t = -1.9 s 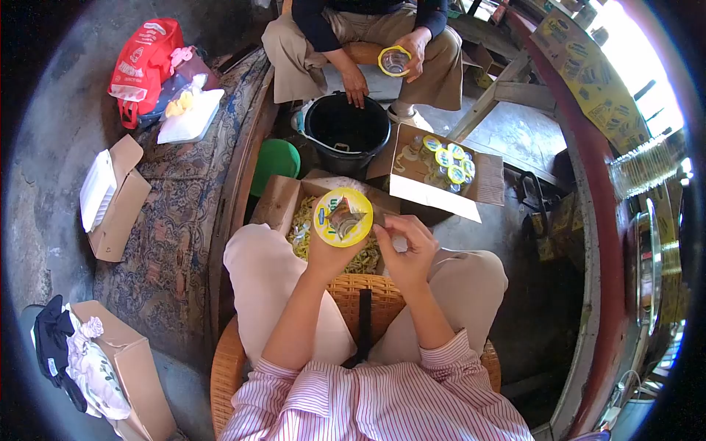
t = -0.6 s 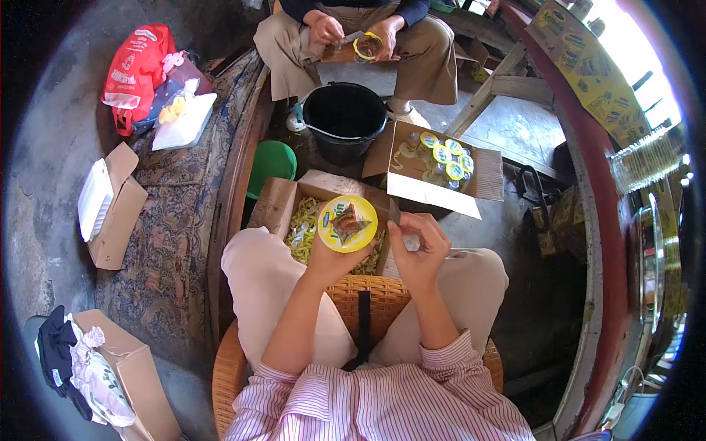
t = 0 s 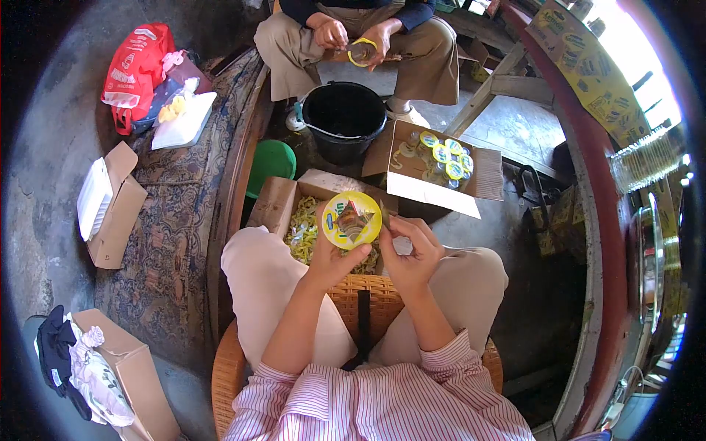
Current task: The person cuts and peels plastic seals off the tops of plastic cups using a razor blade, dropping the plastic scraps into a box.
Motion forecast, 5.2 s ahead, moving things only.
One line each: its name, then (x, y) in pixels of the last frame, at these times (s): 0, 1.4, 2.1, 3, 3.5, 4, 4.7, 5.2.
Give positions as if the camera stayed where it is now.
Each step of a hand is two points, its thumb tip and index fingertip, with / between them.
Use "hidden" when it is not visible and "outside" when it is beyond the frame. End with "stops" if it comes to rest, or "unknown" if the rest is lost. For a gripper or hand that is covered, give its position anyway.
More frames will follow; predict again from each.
clear plastic cup with yellow rim: (351, 220) (361, 231) (359, 236) (362, 241) (367, 249) (367, 253) (372, 236) (370, 239)
metal razor blade: (385, 215) (375, 222) (371, 229) (381, 233) (375, 235) (400, 224) (413, 213) (381, 230)
left hand: (369, 248)/(345, 206) (367, 254)/(354, 214) (371, 259)/(355, 217) (370, 269)/(363, 222) (372, 283)/(373, 235) (373, 287)/(374, 236) (374, 272)/(366, 217) (379, 268)/(371, 223)
right hand: (386, 229)/(391, 219) (397, 232)/(393, 222) (398, 235)/(379, 208) (409, 233)/(394, 205) (400, 241)/(383, 213) (402, 244)/(384, 219) (409, 233)/(398, 204) (409, 233)/(397, 205)

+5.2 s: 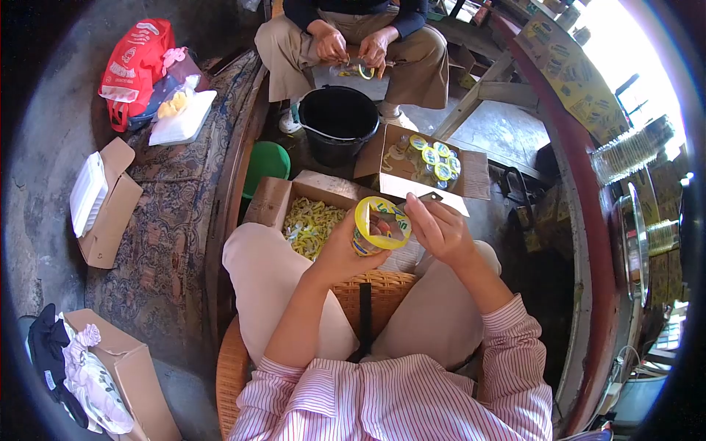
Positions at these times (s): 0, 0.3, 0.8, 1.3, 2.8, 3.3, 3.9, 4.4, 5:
clear plastic cup with yellow rim: (378, 227) (379, 231) (384, 234) (386, 244) (392, 226) (390, 234) (390, 250) (387, 224) (384, 239)
metal razor blade: (392, 216) (392, 221) (416, 208) (415, 212) (431, 202) (422, 206) (414, 210) (425, 197) (388, 221)
left hand: (387, 254)/(378, 213) (386, 259)/(381, 218) (388, 264)/(386, 228) (386, 282)/(395, 248) (385, 258)/(382, 211) (392, 267)/(390, 228) (384, 291)/(400, 262) (391, 259)/(382, 208) (384, 278)/(392, 237)
right hand: (415, 220)/(409, 192) (416, 223)/(409, 195) (413, 225)/(407, 194) (409, 231)/(405, 205) (424, 216)/(419, 191) (416, 225)/(409, 198) (409, 235)/(404, 208) (415, 214)/(405, 187) (406, 224)/(400, 199)

